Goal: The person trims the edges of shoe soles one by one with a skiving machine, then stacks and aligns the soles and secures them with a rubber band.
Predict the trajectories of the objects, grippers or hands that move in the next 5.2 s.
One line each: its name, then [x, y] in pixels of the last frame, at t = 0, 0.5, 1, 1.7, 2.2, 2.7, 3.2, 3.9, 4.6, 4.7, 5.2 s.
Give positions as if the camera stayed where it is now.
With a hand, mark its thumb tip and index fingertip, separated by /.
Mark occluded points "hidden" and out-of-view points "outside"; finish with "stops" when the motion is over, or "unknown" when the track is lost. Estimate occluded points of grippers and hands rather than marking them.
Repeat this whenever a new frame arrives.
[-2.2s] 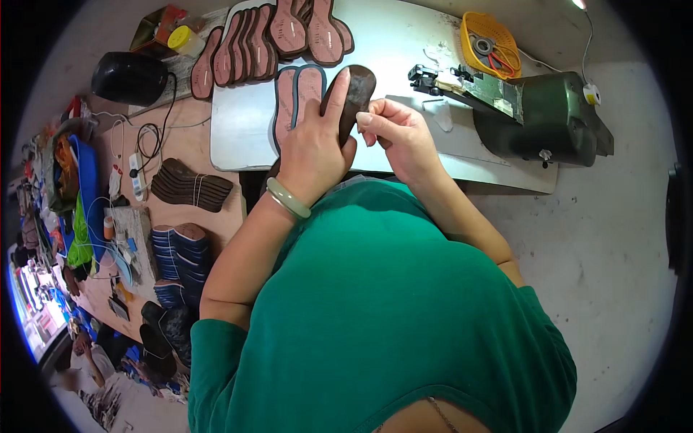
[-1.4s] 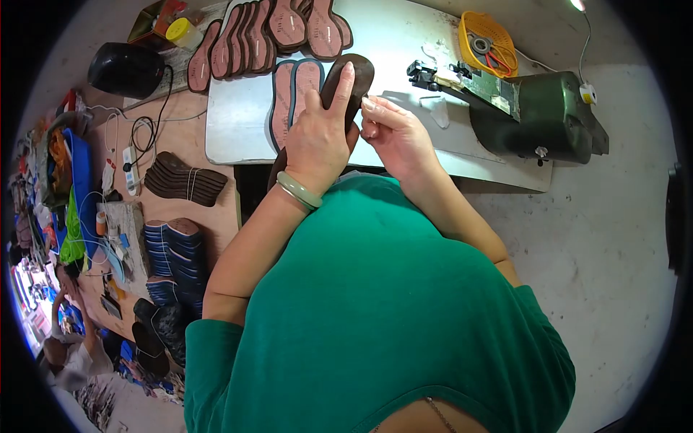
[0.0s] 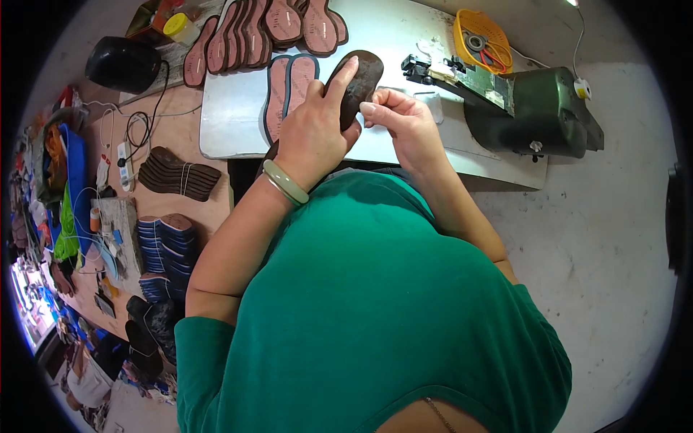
pink sole with brown edge: [334, 114] [335, 139] [321, 107] [358, 65] [404, 64] [420, 59] [413, 47] [363, 29] [308, 99] [318, 72] [295, 4]
left hand: [351, 123]/[350, 65] [373, 124]/[356, 66] [358, 103]/[376, 78] [418, 53]/[427, 51] [435, 50]/[427, 52] [450, 48]/[429, 52] [445, 39]/[418, 47] [390, 14]/[400, 24] [273, 79]/[276, 51] [244, 77]/[229, 57] unknown
right hand: [364, 107]/[368, 109] [390, 97]/[397, 83] [415, 105]/[412, 88] [439, 83]/[437, 80] [451, 85]/[449, 81] [462, 88]/[452, 86] [445, 78]/[429, 85] [406, 71]/[395, 66] [321, 109]/[312, 91] [324, 79]/[320, 63] [283, 129]/[289, 89]

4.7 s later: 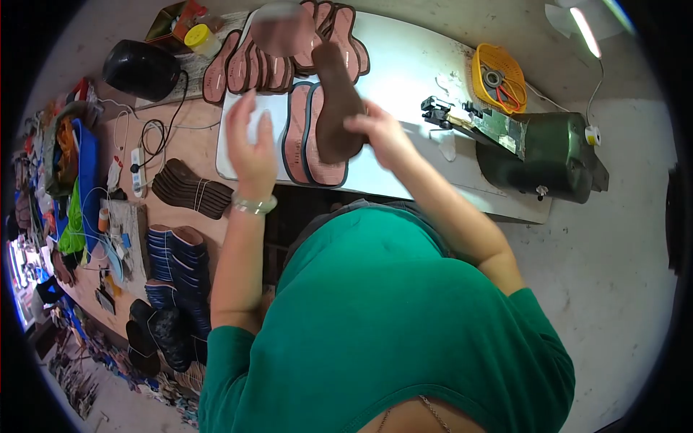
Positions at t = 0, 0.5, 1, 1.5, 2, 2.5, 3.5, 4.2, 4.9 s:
pink sole with brown edge: [338, 102] [321, 27] stops
pink sole with blue-gray edge: [319, 141] [324, 129] [342, 136] [384, 147] [384, 126] [414, 128] [449, 94] [423, 100] [428, 139]
right hand: [348, 121]/[344, 102] [303, 162]/[310, 122] [346, 182]/[337, 149] [380, 182]/[387, 146] [407, 177]/[431, 132] [422, 153]/[429, 136] [457, 130]/[438, 138] [467, 117]/[456, 128] [469, 120]/[458, 134]

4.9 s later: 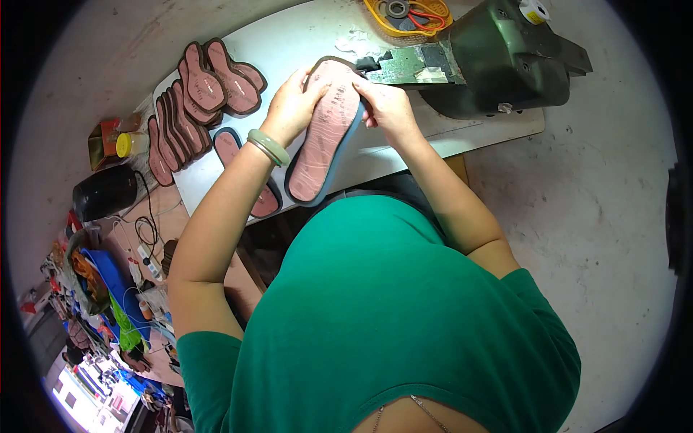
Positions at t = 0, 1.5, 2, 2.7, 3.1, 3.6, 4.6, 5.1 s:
pink sole with blue-gray edge: [327, 130] [318, 63] [300, 85] [352, 141] [360, 108] [341, 88] [306, 125] [293, 142]
pink sole with blue-gray edge: [238, 168] [238, 168] [238, 168] [238, 168] [238, 168] [238, 168] [272, 166] [297, 145]
left hand: [324, 82]/[321, 73] [345, 72]/[345, 58] [335, 76]/[336, 70] [345, 86]/[337, 72] [337, 60]/[316, 44] [316, 45]/[306, 40] [273, 173]/[277, 164] [301, 129]/[313, 125]
right hand: [357, 84]/[356, 105] [345, 95]/[335, 106] [355, 87]/[349, 107] [367, 158]/[354, 153] [384, 130]/[374, 117] [357, 107]/[351, 95] [284, 176]/[280, 173] [319, 153]/[313, 127]

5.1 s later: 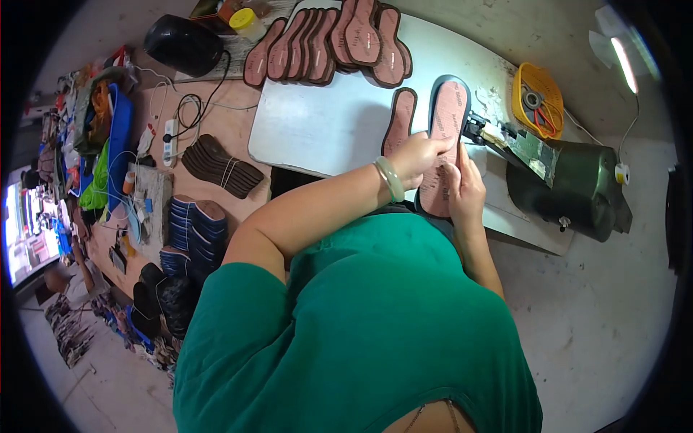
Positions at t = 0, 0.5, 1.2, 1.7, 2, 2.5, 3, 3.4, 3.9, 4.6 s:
pink sole with blue-gray edge: [443, 146] [496, 127] [506, 116] [500, 107] [490, 120] [487, 146] [502, 167] [512, 155] [517, 126] [498, 110]
left hand: [449, 136]/[454, 140] [481, 127]/[474, 111] [489, 86]/[476, 86] [494, 117]/[493, 114] [487, 118]/[484, 115] [486, 118]/[479, 110] [483, 118]/[469, 105] [487, 98]/[459, 88] [502, 91]/[488, 56] [495, 117]/[490, 111]
right hand: [451, 164]/[461, 143] [485, 147]/[492, 130] [485, 152]/[467, 155] [496, 134]/[484, 144] [501, 136]/[491, 145] [498, 140]/[488, 154] [471, 195]/[451, 188] [487, 197]/[472, 196] [493, 151]/[479, 154] [499, 137]/[483, 144]

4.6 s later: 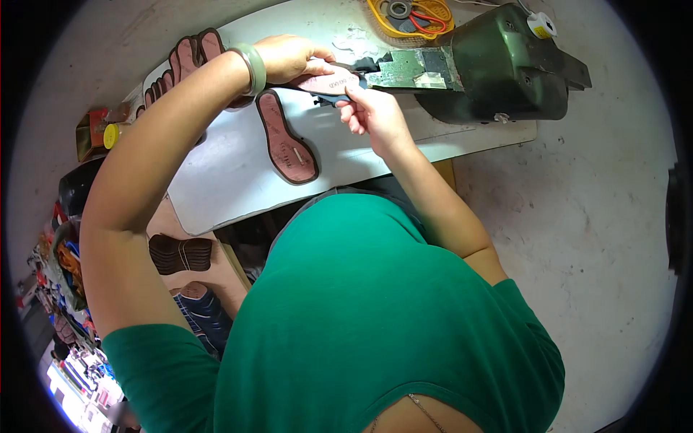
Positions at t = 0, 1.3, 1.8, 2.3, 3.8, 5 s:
pink sole with blue-gray edge: [285, 137] [285, 137] [285, 137] [287, 144] [257, 162] hidden
pink sole with blue-gray edge: [300, 78] [350, 96] [287, 125] [269, 154] [253, 175] hidden
pile of pink soles: [200, 56] [200, 56] [200, 56] [200, 56] [200, 56] [216, 80]
left hand: [331, 70]/[330, 64] [333, 47]/[314, 36] [257, 86]/[249, 82] outside outside [184, 69]/[181, 76]
right hand: [351, 87]/[340, 105] [372, 120]/[364, 106] [306, 145]/[303, 134] [273, 168]/[281, 137] [288, 178]/[276, 160] [228, 89]/[246, 80]

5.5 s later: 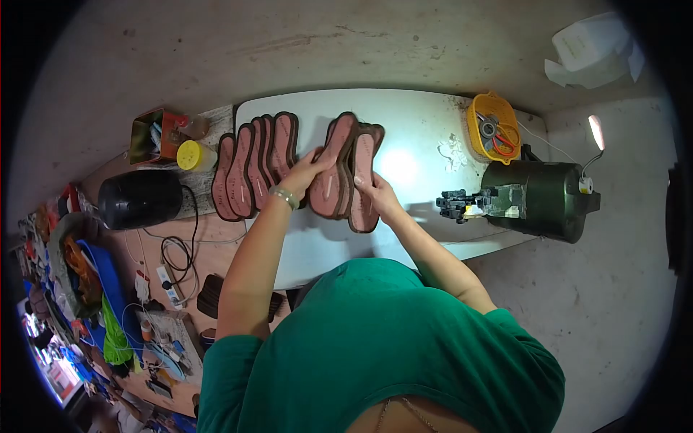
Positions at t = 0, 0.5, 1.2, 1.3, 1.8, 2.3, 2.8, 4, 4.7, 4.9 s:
pile of pink soles: [348, 172] [351, 221] [361, 238] [360, 238] [367, 240] [364, 243] [363, 244] [342, 245] stops
left hand: [335, 155]/[326, 147] [337, 226]/[326, 206] [355, 243]/[320, 237] [353, 242]/[328, 229] [369, 251]/[351, 234] [372, 265]/[349, 244] [366, 267]/[342, 247] [238, 197]/[216, 190] [230, 190]/[236, 187] [246, 181]/[248, 173]
right hand: [357, 181]/[356, 174] [363, 226]/[354, 215] [384, 230]/[376, 217] [385, 233]/[377, 219] [382, 230]/[377, 216] [366, 236]/[372, 209] [357, 249]/[371, 210] [272, 181]/[296, 151] [277, 186]/[292, 157] [274, 191]/[278, 167]

